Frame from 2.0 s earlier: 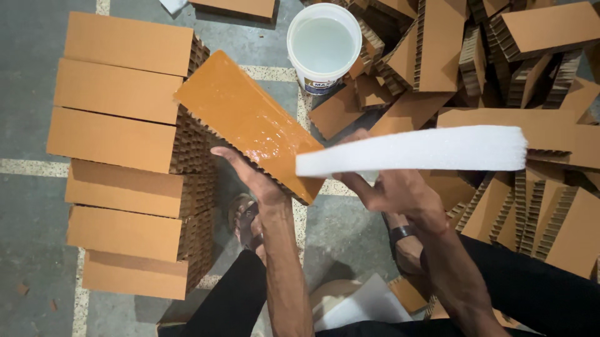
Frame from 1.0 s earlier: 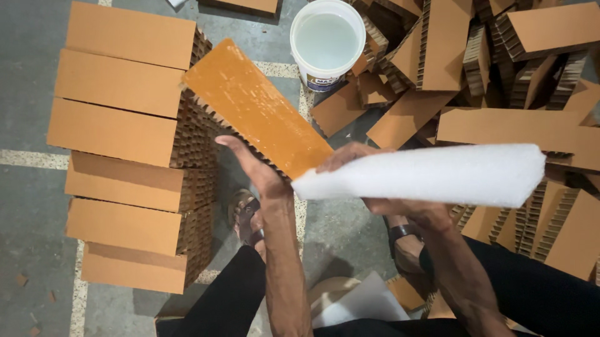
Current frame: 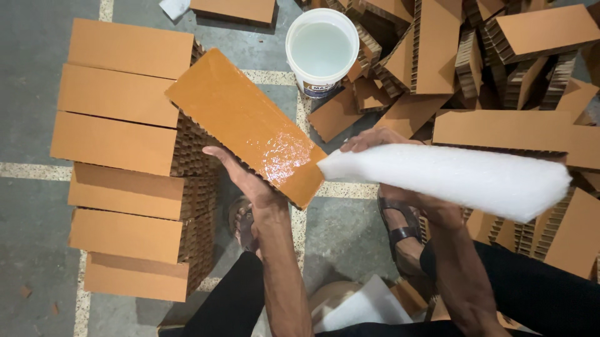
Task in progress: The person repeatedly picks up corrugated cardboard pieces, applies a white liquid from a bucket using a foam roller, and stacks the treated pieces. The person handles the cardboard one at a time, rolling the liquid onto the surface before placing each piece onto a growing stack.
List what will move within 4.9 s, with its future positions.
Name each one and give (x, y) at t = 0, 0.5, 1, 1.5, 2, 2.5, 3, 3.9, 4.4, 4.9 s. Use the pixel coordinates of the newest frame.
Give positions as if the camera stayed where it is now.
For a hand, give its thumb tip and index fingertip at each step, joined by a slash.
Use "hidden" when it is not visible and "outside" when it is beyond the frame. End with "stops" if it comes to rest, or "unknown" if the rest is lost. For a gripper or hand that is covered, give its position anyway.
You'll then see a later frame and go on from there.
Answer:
white foam strip applicator: (445, 176) (417, 108) (494, 48) (474, 76) (428, 161) (423, 150) (428, 154) (408, 147) (317, 142) (304, 117)
brown honeycomb cardboard piece: (247, 128) (292, 135) (308, 131) (323, 142) (281, 127) (276, 127) (265, 131) (223, 133) (206, 139) (224, 132)
left hand: (208, 158)/(238, 121) (248, 146)/(291, 125) (269, 141)/(310, 125) (286, 140)/(326, 134) (244, 137)/(278, 118) (239, 141)/(277, 113) (224, 149)/(258, 119) (185, 167)/(216, 126) (169, 175)/(207, 126) (188, 164)/(226, 123)
right hand: (384, 188)/(361, 158) (337, 104)/(329, 56) (372, 64)/(394, 50) (345, 94)/(353, 78) (396, 186)/(354, 173) (359, 175)/(346, 157) (355, 176)/(344, 159) (372, 136)/(368, 109) (319, 155)/(315, 142) (304, 132)/(300, 120)

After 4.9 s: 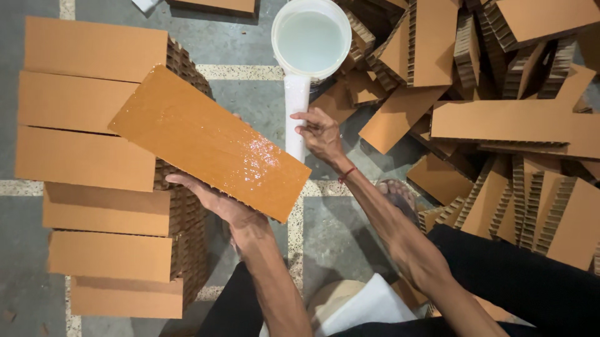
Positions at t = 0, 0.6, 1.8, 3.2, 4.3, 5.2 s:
brown honeycomb cardboard piece: (210, 143) (223, 136) (301, 145) (308, 150) stops
brown honeycomb cardboard piece: (401, 117) (409, 111) (437, 187) (446, 231) (437, 219) (439, 229)
left hand: (173, 184)/(212, 131) (185, 178)/(220, 131) (281, 140)/(318, 141) (301, 138)/(308, 112) stops
right hand: (296, 129)/(291, 117) (381, 125)/(420, 127) (356, 174)/(363, 123) (339, 176)/(340, 136) stops

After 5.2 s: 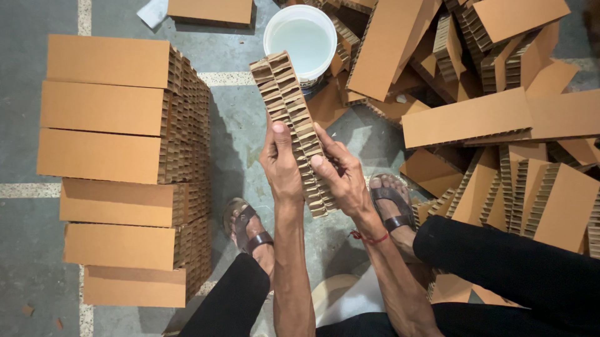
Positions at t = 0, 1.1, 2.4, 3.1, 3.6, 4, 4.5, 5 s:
brown honeycomb cardboard piece: (287, 137) (295, 138) (291, 133) (292, 133) (287, 110) (289, 110) (296, 117) (280, 141)
brown honeycomb cardboard piece: (303, 131) (311, 131) (308, 127) (308, 128) (309, 111) (311, 112) (321, 121) (278, 134)
left hand: (278, 126)/(285, 105) (286, 120)/(286, 95) (285, 118)/(276, 102) (286, 119)/(277, 103) (322, 124)/(279, 106) (321, 126)/(284, 109) (323, 142)/(294, 121) (239, 122)/(248, 112)
right hand: (314, 161)/(316, 128) (319, 156)/(317, 125) (321, 157)/(311, 135) (320, 158)/(314, 129) (311, 177)/(331, 124) (311, 178)/(329, 124) (324, 182)/(354, 120) (351, 159)/(337, 129)

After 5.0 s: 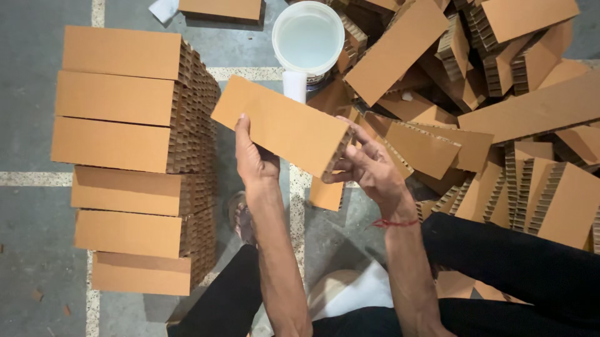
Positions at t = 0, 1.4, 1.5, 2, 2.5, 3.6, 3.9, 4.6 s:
brown honeycomb cardboard piece: (281, 134) (281, 135) (281, 135) (278, 121) (313, 122) (308, 120) (299, 121) (292, 112)
brown honeycomb cardboard piece: (279, 126) (278, 127) (279, 129) (277, 115) (334, 131) (331, 126) (321, 124) (307, 100)
left hand: (242, 115)/(251, 106) (242, 119)/(254, 108) (243, 118)/(252, 109) (247, 114)/(252, 102) (327, 137)/(297, 114) (323, 123)/(293, 108) (307, 115)/(280, 104) (311, 113)/(279, 96)
right hand: (351, 150)/(337, 122) (330, 163)/(331, 127) (330, 162)/(331, 126) (337, 151)/(328, 142) (358, 164)/(348, 144) (355, 164)/(346, 154) (351, 162)/(333, 146) (351, 145)/(333, 133)

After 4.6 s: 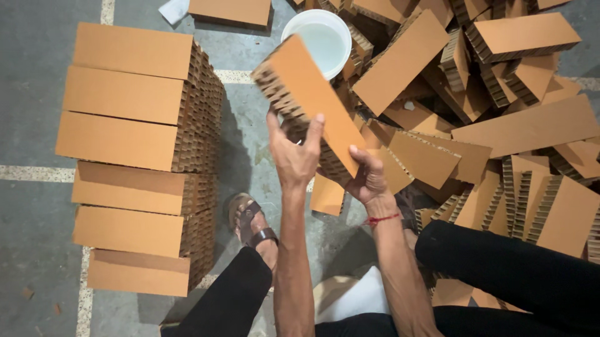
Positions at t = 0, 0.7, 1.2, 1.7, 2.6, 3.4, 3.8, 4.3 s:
brown honeycomb cardboard piece: (298, 116) (300, 127) (299, 126) (276, 106) (52, 194) (116, 185) (116, 182) (119, 179)
brown honeycomb cardboard piece: (314, 105) (304, 114) (303, 114) (277, 99) (54, 187) (116, 180) (116, 178) (118, 175)
left hand: (318, 117)/(287, 100) (293, 117)/(282, 114) (294, 119)/(281, 114) (262, 115)/(250, 100) (33, 199)/(49, 189) (100, 189)/(106, 185) (103, 188)/(111, 191) (104, 189)/(112, 192)
right hand: (355, 151)/(336, 139) (361, 147)/(348, 145) (359, 148)/(347, 146) (345, 153)/(331, 132) (341, 138)/(328, 127) (340, 140)/(329, 128) (339, 139)/(329, 129) (342, 144)/(333, 133)

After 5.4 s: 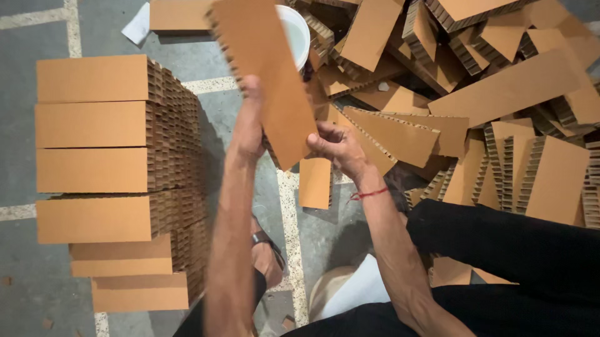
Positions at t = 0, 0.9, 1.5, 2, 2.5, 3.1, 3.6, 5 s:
white foam strip applicator: hidden (268, 96) (278, 24) (287, 19) (307, 39) (352, 64) (352, 72) (370, 89)
brown honeycomb cardboard piece: (266, 77) (147, 154) (235, 143) (257, 148) (266, 143) (274, 137) (280, 148) (273, 131)
left hand: (248, 84)/(286, 79) (113, 202)/(153, 138) (197, 159)/(233, 131) (220, 153)/(267, 136) (230, 147)/(274, 131) (242, 138)/(288, 128) (248, 140)/(287, 133) (250, 141)/(285, 133)
right hand: (313, 137)/(303, 127) (271, 113)/(263, 87) (273, 32)/(275, 16) outside/(300, 3) (304, 44)/(306, 40) (287, 90)/(293, 71) (285, 98)/(292, 71) (297, 99)/(301, 96)

